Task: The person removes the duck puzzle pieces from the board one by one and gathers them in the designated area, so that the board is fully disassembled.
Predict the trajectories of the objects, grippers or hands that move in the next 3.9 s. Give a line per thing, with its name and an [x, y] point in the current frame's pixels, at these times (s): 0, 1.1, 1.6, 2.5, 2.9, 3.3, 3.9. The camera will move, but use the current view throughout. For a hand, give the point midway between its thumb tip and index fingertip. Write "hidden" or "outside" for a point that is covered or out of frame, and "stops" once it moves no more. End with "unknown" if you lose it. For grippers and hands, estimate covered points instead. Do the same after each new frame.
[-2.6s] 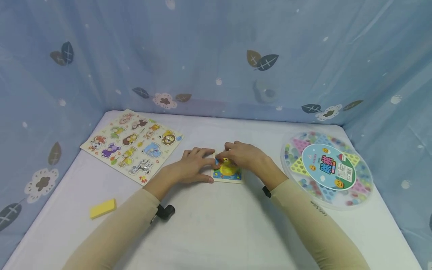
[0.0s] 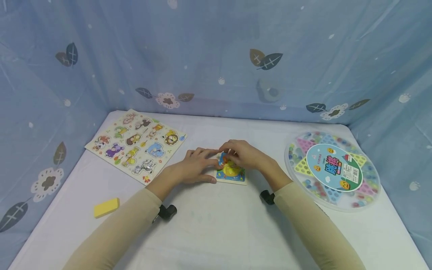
blue puzzle piece with orange duck beak: [223, 157] [230, 153] [237, 155] [252, 158] [253, 160] stops
right hand: [224, 155] [231, 151] [238, 153] [252, 154] [255, 157] [253, 160] [252, 160]

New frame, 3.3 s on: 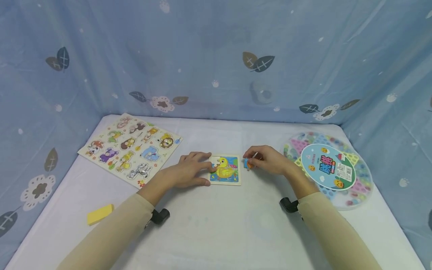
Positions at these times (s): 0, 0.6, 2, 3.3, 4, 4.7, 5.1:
puzzle piece with yellow duck head: [223, 160] [223, 160] [223, 160] [223, 160] [223, 159] [230, 157] [242, 157]
right hand: [248, 161] [248, 161] [226, 156] [220, 162] [221, 161] [231, 157] [241, 158]

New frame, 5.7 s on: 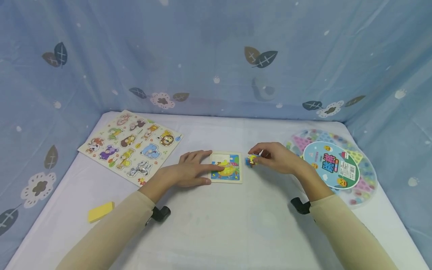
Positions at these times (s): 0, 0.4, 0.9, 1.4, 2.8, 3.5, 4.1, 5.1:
right hand: [254, 159] [260, 158] [261, 161] [261, 161] [250, 156] [234, 159] stops

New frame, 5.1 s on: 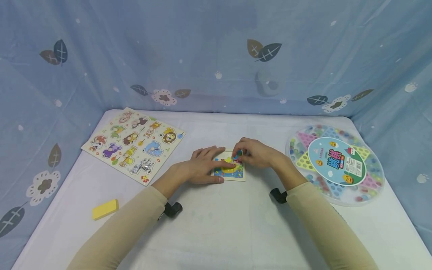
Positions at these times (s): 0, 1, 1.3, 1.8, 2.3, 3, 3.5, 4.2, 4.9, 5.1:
blue corner puzzle piece with pink patch: [238, 154] [246, 154] [254, 154] [270, 155] [277, 158] stops
right hand: [237, 159] [245, 153] [253, 153] [271, 154] [279, 158] [278, 159] [278, 158] [255, 157] [226, 157] [222, 159]

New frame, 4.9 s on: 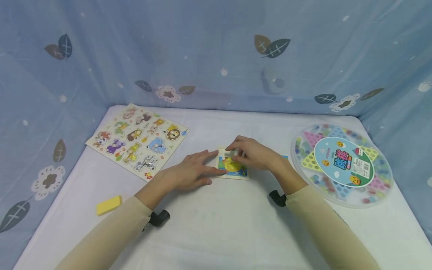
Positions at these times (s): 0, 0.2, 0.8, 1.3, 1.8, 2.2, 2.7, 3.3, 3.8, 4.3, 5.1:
blue, green and yellow edge puzzle piece: [223, 163] [223, 163] [223, 163] [223, 162] [224, 161] [223, 160] [229, 157] [245, 158] [255, 161] [260, 167] [260, 169]
right hand: [230, 156] [226, 158] [223, 162] [224, 161] [224, 159] [223, 159] [230, 154] [246, 155] [257, 159] [261, 165] [260, 168]

